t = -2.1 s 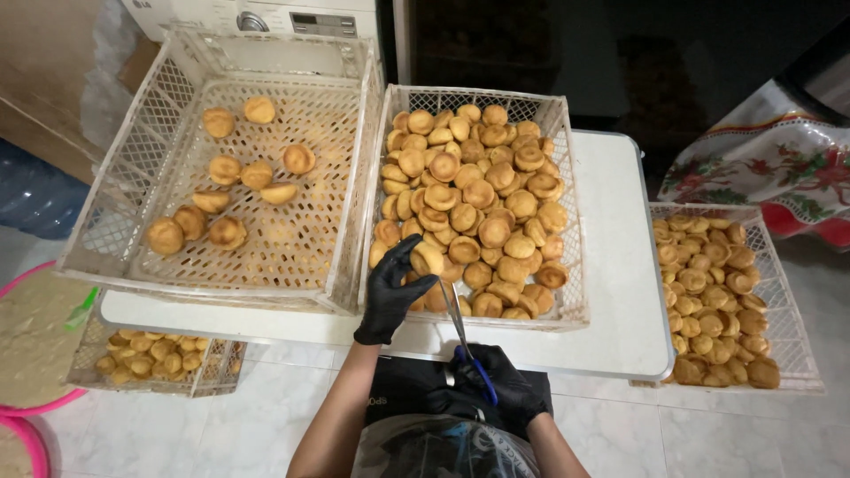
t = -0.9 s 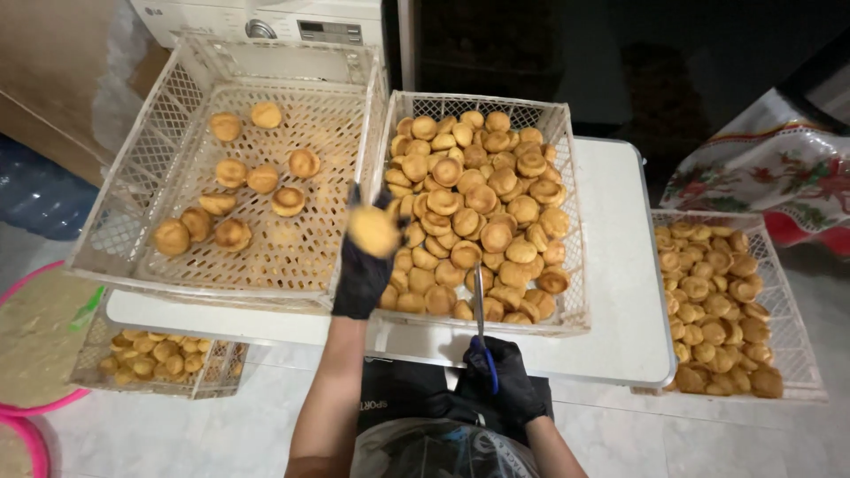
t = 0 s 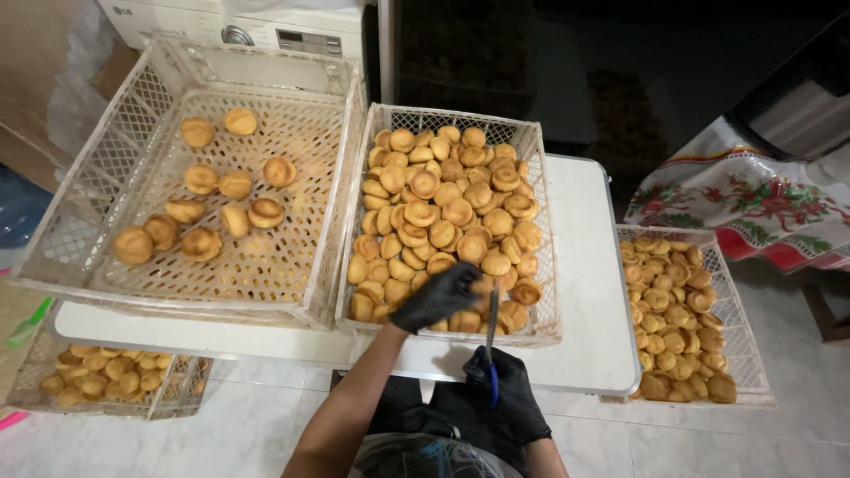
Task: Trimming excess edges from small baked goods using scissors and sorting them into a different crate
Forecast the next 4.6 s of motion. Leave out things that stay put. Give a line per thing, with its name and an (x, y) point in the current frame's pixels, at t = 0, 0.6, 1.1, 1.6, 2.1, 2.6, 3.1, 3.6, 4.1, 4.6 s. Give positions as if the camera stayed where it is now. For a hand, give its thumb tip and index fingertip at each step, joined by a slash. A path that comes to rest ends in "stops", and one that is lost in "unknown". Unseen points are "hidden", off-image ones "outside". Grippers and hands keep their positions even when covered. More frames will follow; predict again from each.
blue-handled scissors: (490, 352) (455, 358) (455, 357) (452, 356) (460, 356) (464, 347) (464, 348) (460, 348) (464, 347) (457, 349)
small round golden pastry: (482, 283) (418, 263) (418, 262) (447, 293) (378, 224) (319, 238) stops
left hand: (480, 297)/(480, 280) (413, 266)/(411, 244) (412, 268)/(413, 244) (435, 301)/(441, 278) (376, 243)/(374, 203) (375, 258)/(369, 244) (361, 264)/(362, 258) (408, 293)/(410, 256) (398, 267)/(410, 246) (426, 301)/(411, 256)
right hand: (467, 367)/(472, 361) (460, 389)/(455, 362) (455, 380)/(452, 361) (444, 383)/(442, 368) (449, 378)/(455, 374) (453, 365)/(455, 366) (456, 359)/(455, 375) (452, 366)/(458, 372) (453, 361)/(455, 373) (457, 370)/(455, 364)

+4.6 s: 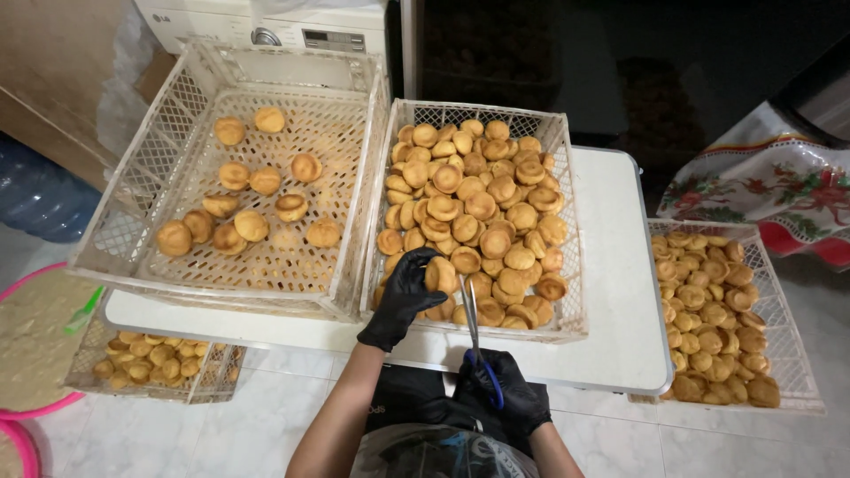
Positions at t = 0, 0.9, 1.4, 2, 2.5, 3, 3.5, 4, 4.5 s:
blue-handled scissors: (475, 345) (471, 351) (478, 346) (502, 335) (498, 332) (493, 332) (476, 335) (495, 332) (514, 332)
small round golden pastry: (440, 275) (447, 278) (455, 292) (288, 258) stops
small round golden pastry: hidden hidden hidden (443, 306) (447, 282) (447, 259) (484, 312) (514, 305) (493, 271)
left hand: (444, 296)/(429, 252) (452, 300)/(441, 256) (457, 313)/(457, 270) (446, 312)/(449, 290) (449, 309)/(452, 287) (449, 275)/(445, 239) (470, 288)/(475, 270) (504, 319)/(519, 284) (493, 280)/(489, 265)
right hand: (475, 366)/(474, 360) (456, 374)/(463, 377) (468, 370)/(469, 368) (498, 352)/(495, 349) (488, 345)/(486, 349) (488, 348)/(485, 347) (462, 359)/(463, 355) (490, 345)/(484, 345) (498, 350)/(492, 348)

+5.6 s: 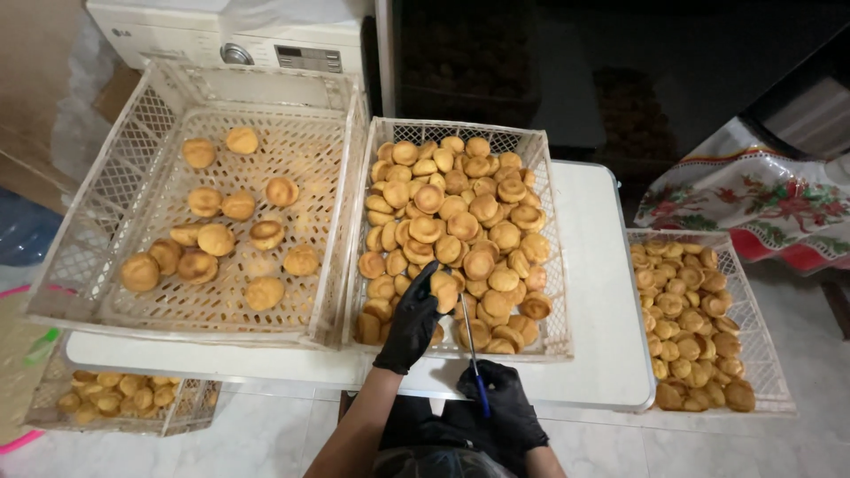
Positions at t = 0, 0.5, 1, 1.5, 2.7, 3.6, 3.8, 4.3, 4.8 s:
small round golden pastry: (445, 289) (436, 282) (427, 281) (424, 284) (442, 306) (236, 261) stops
small round golden pastry: hidden hidden hidden hidden hidden (459, 280) (430, 268) (429, 276) (443, 301)
left hand: (440, 299)/(435, 264) (445, 301)/(424, 259) (437, 296)/(416, 261) (433, 302)/(411, 264) (446, 326)/(444, 288) (460, 279)/(464, 250) (429, 269)/(428, 246) (433, 278)/(432, 253) (452, 310)/(457, 286)

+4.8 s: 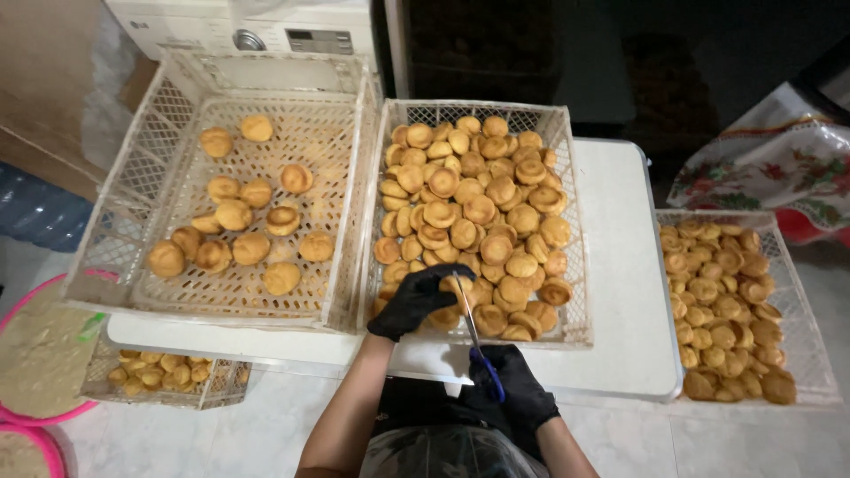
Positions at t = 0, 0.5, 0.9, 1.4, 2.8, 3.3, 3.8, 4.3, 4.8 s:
blue-handled scissors: (477, 344) (521, 333) (529, 333) (519, 334) (478, 351) (473, 346) (495, 351) (505, 341) (497, 338)
small round golden pastry: (456, 287) (254, 215) (215, 167) stops
small round golden pastry: hidden hidden hidden (479, 310) (449, 277) (461, 291) (392, 239) (287, 230) (287, 230)
left hand: (462, 297)/(466, 272) (481, 277)/(457, 219) (514, 335)/(500, 323) (484, 306)/(496, 288) (447, 281)/(446, 252) (459, 295)/(461, 268) (397, 242)/(400, 212) (440, 326)/(440, 310) (450, 332)/(450, 319)
right hand: (464, 364)/(479, 372) (511, 338)/(499, 362) (518, 347)/(508, 368) (505, 350)/(499, 360) (472, 370)/(467, 372) (476, 353)/(476, 360) (487, 381)/(483, 376) (491, 365)/(486, 368) (486, 364)/(482, 358)

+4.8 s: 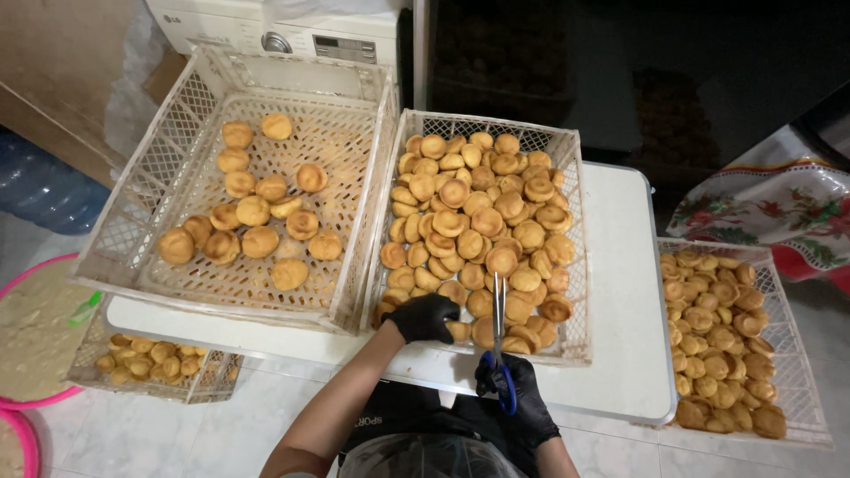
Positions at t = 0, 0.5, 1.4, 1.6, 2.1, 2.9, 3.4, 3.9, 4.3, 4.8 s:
blue-handled scissors: (498, 348) (494, 348) (479, 361) (479, 361) (485, 360) (491, 349) (492, 352) (480, 361) stops
small round golden pastry: (457, 331) (459, 330) (447, 266) (455, 276) (471, 305) (282, 211) stops
small round golden pastry: hidden hidden hidden hidden hidden hidden (430, 292) (446, 273) (452, 284) (463, 310)
left hand: (450, 339)/(451, 326) (463, 341)/(459, 325) (442, 273)/(441, 245) (449, 286)/(450, 255) (464, 311)/(471, 286) (407, 296)/(407, 293) (426, 303)/(434, 287) (442, 276)/(444, 250) (448, 292)/(453, 267) (458, 315)/(469, 296)
right hand: (486, 372)/(481, 366) (480, 378)/(479, 365) (489, 373)/(477, 363) (475, 385)/(466, 375) (479, 371)/(478, 378) (472, 371)/(484, 375) (475, 379)/(479, 368) (472, 374)/(473, 385) (471, 379)/(471, 384) (480, 367)/(486, 384)

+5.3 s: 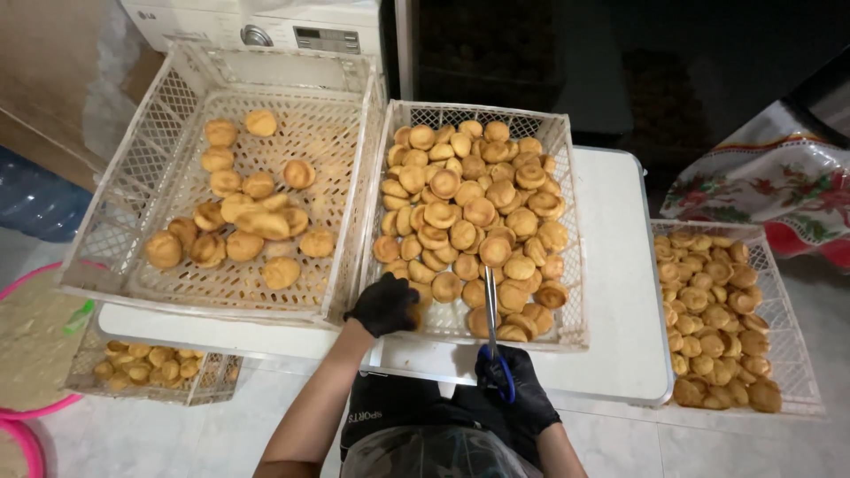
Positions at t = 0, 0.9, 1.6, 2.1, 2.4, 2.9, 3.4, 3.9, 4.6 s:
blue-handled scissors: (493, 340) (490, 338) (481, 341) (469, 351) (467, 353) (468, 352) (466, 355) (490, 340) (485, 341)
small round golden pastry: (267, 223) (280, 241) stops
small round golden pastry: hidden hidden (445, 273) (431, 265) (425, 267) (430, 271) (449, 300) (277, 212) (247, 267)
left hand: (418, 323)/(421, 296) (415, 308)/(415, 270) (437, 269)/(439, 244) (424, 267)/(426, 242) (418, 269)/(420, 242) (424, 276)/(424, 248) (447, 305)/(454, 282) (449, 291)/(442, 274) (428, 313)/(435, 294)
right hand: (479, 367)/(479, 362) (478, 361)/(480, 358) (472, 357)/(471, 361) (480, 360)/(475, 359) (480, 361)/(472, 362) (459, 372)/(468, 384) (457, 365)/(470, 381) (477, 364)/(481, 363) (470, 361)/(475, 363)

